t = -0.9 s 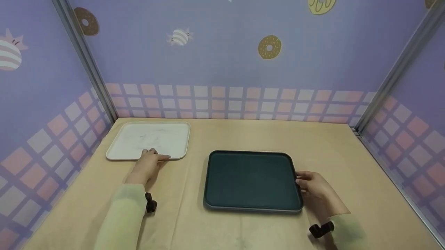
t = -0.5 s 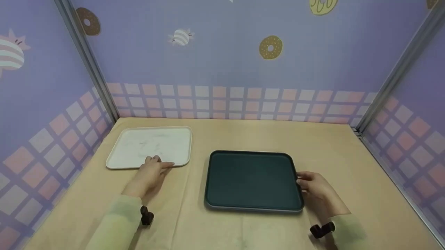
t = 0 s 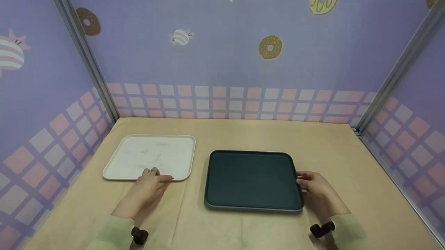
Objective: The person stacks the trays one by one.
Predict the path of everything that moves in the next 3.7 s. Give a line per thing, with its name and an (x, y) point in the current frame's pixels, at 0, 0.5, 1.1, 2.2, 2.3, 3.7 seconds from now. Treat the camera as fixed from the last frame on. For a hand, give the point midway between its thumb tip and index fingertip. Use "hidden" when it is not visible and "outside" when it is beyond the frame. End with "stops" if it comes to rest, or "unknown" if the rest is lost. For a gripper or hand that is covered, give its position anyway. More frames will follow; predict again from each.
white plastic tray: (151, 157) (150, 165) (150, 175) (149, 178) stops
left hand: (169, 179) (168, 190) (167, 203) (144, 182) (135, 177) unknown
right hand: (294, 174) (294, 174) (294, 174) (260, 164) (249, 164) (189, 167)

